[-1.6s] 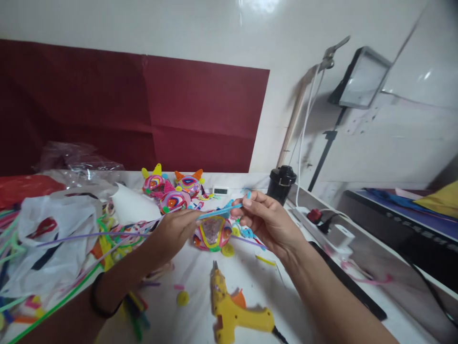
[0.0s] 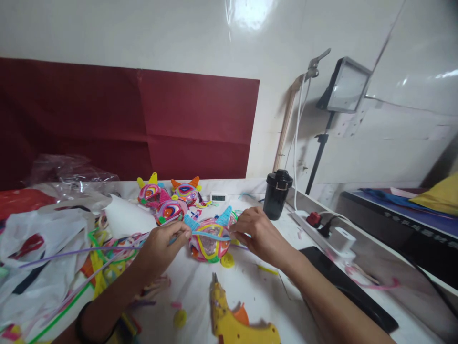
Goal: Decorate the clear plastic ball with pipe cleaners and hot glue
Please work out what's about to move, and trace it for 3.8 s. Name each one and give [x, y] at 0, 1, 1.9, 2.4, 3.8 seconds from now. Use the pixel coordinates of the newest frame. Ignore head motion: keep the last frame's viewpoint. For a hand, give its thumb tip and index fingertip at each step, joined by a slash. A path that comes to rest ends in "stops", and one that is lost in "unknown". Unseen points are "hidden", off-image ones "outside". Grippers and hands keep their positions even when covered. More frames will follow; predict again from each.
light blue pipe cleaner: [208, 236] [212, 246] [211, 227] [211, 225] [206, 230]
left hand: [189, 231]/[189, 240] [198, 244]/[207, 247] [194, 227]/[196, 234] [192, 230]/[194, 235] [190, 230]/[193, 237]
right hand: [230, 232]/[232, 241] [223, 245]/[229, 262] [232, 227]/[230, 233] [232, 226]/[227, 230] [224, 229]/[217, 231]

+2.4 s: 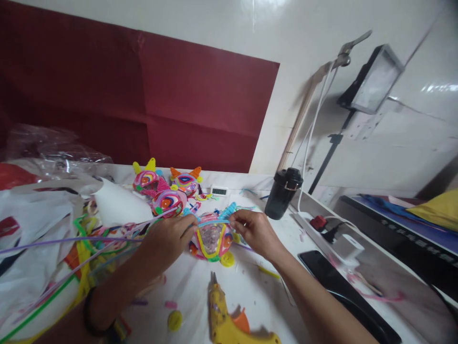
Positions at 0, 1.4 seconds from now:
right hand: [236, 224]/[231, 228] [227, 227]/[219, 228]

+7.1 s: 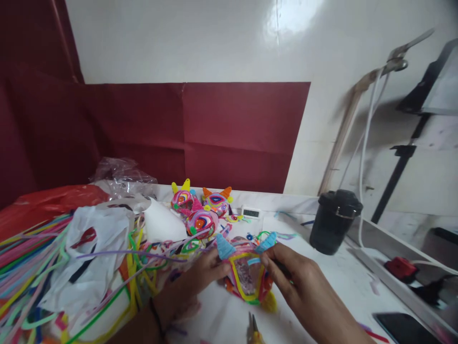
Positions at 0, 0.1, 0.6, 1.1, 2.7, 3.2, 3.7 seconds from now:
light blue pipe cleaner: [254, 261] [250, 261] [240, 264] [320, 309] [341, 295] [318, 303] [312, 312]
right hand: [263, 256]/[266, 274] [261, 259]/[261, 273] [253, 265]/[246, 271] [255, 273]/[252, 277] [267, 268]/[266, 282] [253, 284]/[257, 308] [250, 289]/[252, 309]

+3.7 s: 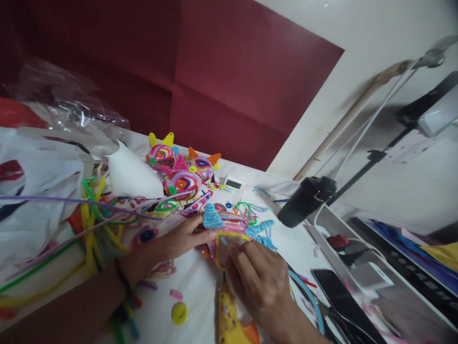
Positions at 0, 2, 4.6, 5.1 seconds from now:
light blue pipe cleaner: [295, 277] [291, 302] stops
yellow hot glue gun: [230, 323] [231, 310] hidden hidden
left hand: [219, 232]/[225, 220] [216, 223]/[218, 209] [217, 226]/[219, 214] [215, 224]/[215, 209]
right hand: [232, 253]/[229, 269] outside/[241, 312] unknown

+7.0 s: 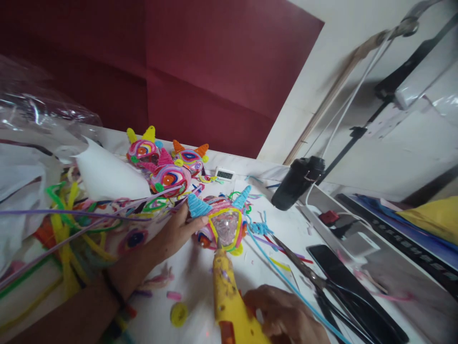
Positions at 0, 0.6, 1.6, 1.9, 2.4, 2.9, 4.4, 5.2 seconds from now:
yellow hot glue gun: [230, 309] [224, 282] [224, 283] [227, 283] [235, 279] [227, 294] [234, 317] [227, 282]
right hand: outside/[262, 334] [235, 324]/[244, 297] [235, 324]/[244, 296] [241, 323]/[248, 294] [255, 322]/[262, 293] [245, 336]/[253, 306] outside/[258, 330] [244, 322]/[248, 290]

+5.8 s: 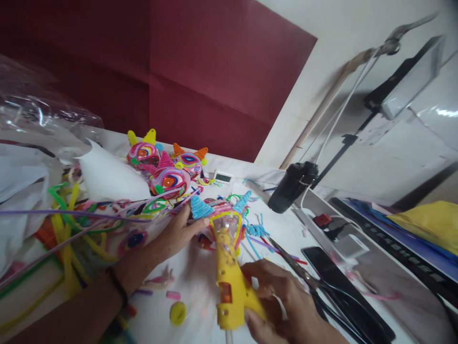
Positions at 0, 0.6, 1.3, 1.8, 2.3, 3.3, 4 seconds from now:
light blue pipe cleaner: [257, 254] [257, 254] [257, 254] [257, 254] [253, 231] [224, 235] [221, 234]
yellow hot glue gun: [230, 282] [232, 315] [236, 318] [230, 330] stops
right hand: [250, 317]/[254, 294] outside/[259, 332] outside/[264, 336] outside [261, 238]/[252, 235] [238, 249]/[234, 249] [235, 250]/[226, 232]

